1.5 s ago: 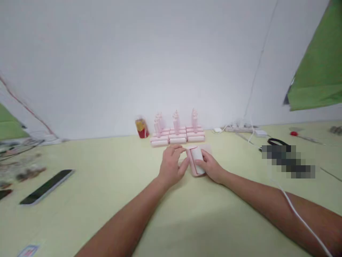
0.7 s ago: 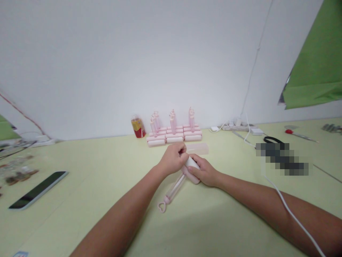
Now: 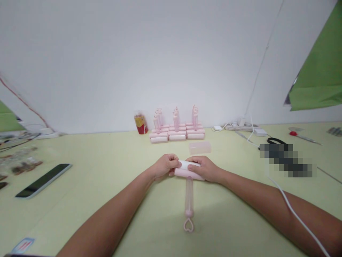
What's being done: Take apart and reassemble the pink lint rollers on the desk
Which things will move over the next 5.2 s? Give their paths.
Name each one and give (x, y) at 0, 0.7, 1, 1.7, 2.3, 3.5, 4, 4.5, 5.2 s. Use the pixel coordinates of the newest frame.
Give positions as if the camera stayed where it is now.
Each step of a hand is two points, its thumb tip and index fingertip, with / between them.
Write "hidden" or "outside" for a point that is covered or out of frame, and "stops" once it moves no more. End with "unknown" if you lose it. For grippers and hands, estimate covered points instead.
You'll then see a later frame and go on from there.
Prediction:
pink lint roller frame: (189, 174) (188, 176) (189, 176) (183, 183) stops
white adhesive roll: (189, 166) (189, 161) (191, 159) (192, 162) (193, 163) (189, 161) (189, 157) (189, 154) (187, 157)
translucent pink handle tube: (189, 196) (189, 196) (191, 197) (187, 203) stops
pink heart-shaped handle cap: (189, 222) (189, 223) (194, 225) (192, 233) stops
left hand: (181, 166)/(177, 164) (182, 163)/(177, 163) (180, 167)/(177, 166) (181, 164)/(181, 155) (183, 168)/(181, 162) (178, 161)/(175, 157) (178, 160)/(172, 157) (177, 161)/(175, 162) (178, 159)/(177, 159)
right hand: (189, 167)/(186, 167) (189, 162)/(187, 160) (191, 156)/(189, 158) (194, 160)/(188, 158) (195, 159)/(191, 159) (201, 162)/(192, 156) (200, 157)/(194, 153) (200, 154)/(199, 150) (197, 157)/(196, 153)

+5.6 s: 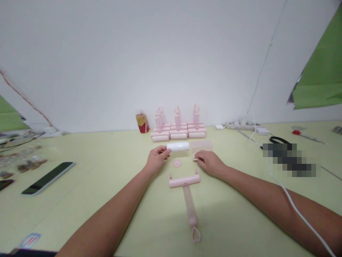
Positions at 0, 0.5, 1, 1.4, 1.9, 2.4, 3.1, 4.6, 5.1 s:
pink lint roller frame: (184, 181) (184, 181) (184, 181) (184, 181) (184, 181) (190, 181) (190, 180) (188, 179) (188, 173)
white adhesive roll: (178, 147) (186, 146) (180, 146) (182, 150) (217, 134) (218, 139) stops
round pink end cap: (177, 163) (184, 164) (191, 159) (196, 155) stops
round pink end cap: (195, 159) (198, 157) (201, 156) (204, 154) stops
translucent pink handle tube: (189, 202) (189, 202) (189, 202) (189, 202) (189, 202) (189, 203) (189, 202) (189, 201) (190, 194)
pink heart-shaped handle cap: (195, 231) (195, 231) (195, 231) (195, 231) (195, 231) (195, 232) (195, 230) (195, 229) (199, 219)
left hand: (171, 150)/(170, 151) (178, 150)/(175, 151) (173, 148)/(171, 150) (177, 151)/(174, 153) (189, 166)/(194, 159) (195, 181)/(196, 175) (194, 181)/(190, 180) (196, 179)/(185, 182) (190, 173)/(182, 177)
right hand: (198, 161)/(195, 161) (197, 165)/(186, 165) unknown

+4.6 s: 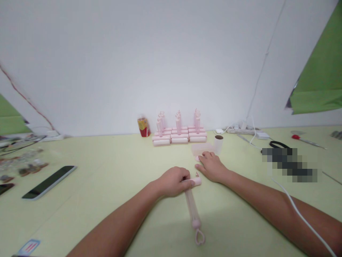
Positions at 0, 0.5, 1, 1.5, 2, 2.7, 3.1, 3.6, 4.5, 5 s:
pink lint roller frame: (191, 183) (190, 176) (178, 167) (181, 167) (183, 171) (184, 177) (185, 175) (182, 177) (204, 150) (206, 154)
translucent pink handle tube: (192, 206) (193, 198) (190, 175) (189, 169) (191, 171) hidden hidden (193, 167) (192, 171) (191, 170)
pink heart-shaped handle cap: (199, 233) (202, 223) (206, 186) hidden hidden hidden hidden hidden hidden hidden
left hand: (198, 183)/(187, 186) (192, 177)/(184, 181) (181, 161)/(176, 166) (183, 166)/(184, 163) (185, 168)/(190, 166) (186, 178)/(186, 180) (189, 175)/(188, 178) (184, 177)/(186, 178) (200, 150)/(199, 150) (204, 149)/(205, 145)
right hand: (197, 165)/(199, 159) (199, 160)/(198, 156) (193, 177)/(189, 174) (194, 176)/(188, 167) (194, 177)/(188, 169) (194, 178)/(195, 177) (195, 170)/(196, 172) (199, 165)/(197, 167) (198, 173)/(198, 172) (199, 172)/(198, 170)

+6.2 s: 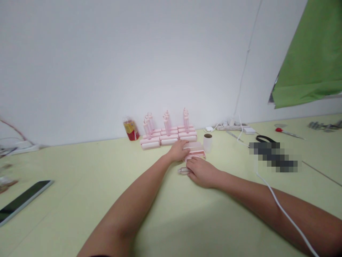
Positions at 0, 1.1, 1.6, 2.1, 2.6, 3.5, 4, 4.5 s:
translucent pink handle tube: (184, 171) (175, 175) (178, 179) (177, 180) (179, 178) (177, 182) (193, 164) (211, 147)
pink heart-shaped handle cap: hidden (186, 173) (186, 173) (185, 175) (188, 168) (212, 151) hidden hidden
left hand: (188, 150)/(190, 142) (178, 179)/(177, 177) (186, 179)/(182, 181) (185, 182)/(182, 180) (186, 182)/(184, 177) (180, 171)/(177, 170) (182, 170)/(178, 169) (190, 179)/(188, 179)
right hand: (189, 173)/(189, 171) (180, 175)/(184, 180) (182, 169)/(189, 182) (182, 171)/(187, 185) (184, 166)/(190, 173) (211, 152)/(215, 155) (197, 171)/(193, 156) (210, 145)/(215, 146)

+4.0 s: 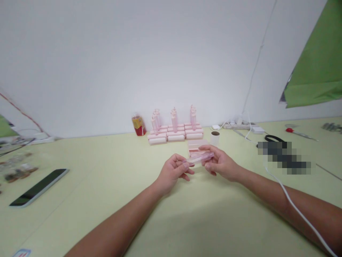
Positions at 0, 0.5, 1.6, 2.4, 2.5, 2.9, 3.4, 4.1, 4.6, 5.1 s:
translucent pink handle tube: (200, 158) (218, 144) (215, 146) stops
pink lint roller frame with handle: (157, 135) (157, 135) (157, 135) (157, 135) (157, 135) (157, 132) (171, 144) (142, 144) (146, 149) (149, 152)
white adhesive roll: hidden hidden hidden hidden hidden hidden (178, 150) (156, 143) (163, 149) (166, 151)
translucent pink roller cover: (158, 141) (158, 141) (158, 141) (158, 141) (158, 141) (160, 139) (180, 149) (179, 132) (177, 139) (176, 144)
left hand: (190, 164)/(185, 163) (197, 173)/(194, 173) (196, 175)/(194, 177) (163, 134)/(160, 134) (160, 130)/(155, 130) (159, 131)/(154, 132) (165, 139)/(165, 144) (138, 138)/(142, 142) (145, 141)/(149, 147) (148, 143)/(152, 149)
right hand: (204, 166)/(200, 151) (217, 141)/(222, 143) (214, 147)/(217, 141) (208, 163)/(211, 164) (207, 163)/(210, 165) (206, 163)/(209, 165) (196, 167)/(193, 154) (178, 135)/(180, 124) (174, 152)/(171, 143) (173, 150)/(169, 143)

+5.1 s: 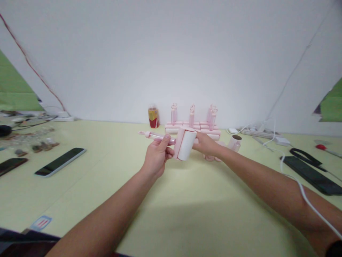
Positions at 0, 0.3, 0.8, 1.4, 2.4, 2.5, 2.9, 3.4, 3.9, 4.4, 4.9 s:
pink lint roller frame with handle: (178, 143) (200, 158) (213, 181) (208, 200) (209, 183) (210, 183) (207, 183) (207, 183) (205, 183) (205, 184) (199, 183)
white adhesive roll: (186, 146) (207, 162) (216, 179) (212, 195) (208, 173) (208, 173) (207, 173) (208, 172) (207, 171) (207, 171) (204, 164)
left hand: (170, 134)/(172, 142) (190, 149)/(191, 154) (207, 165)/(205, 166) (214, 170)/(209, 174) (203, 160)/(196, 166) (203, 160)/(196, 166) (205, 160)/(194, 167) (203, 157)/(197, 167) (201, 157)/(197, 166) (199, 161)/(194, 165) (195, 164)/(191, 164)
right hand: (189, 146)/(186, 139) (202, 165)/(198, 157) (209, 176)/(206, 173) (203, 196)/(199, 186) (208, 177)/(204, 172) (208, 175)/(205, 173) (207, 174)/(203, 172) (209, 171)/(205, 172) (209, 169)/(204, 172) (210, 166)/(207, 172) (212, 168)/(210, 160)

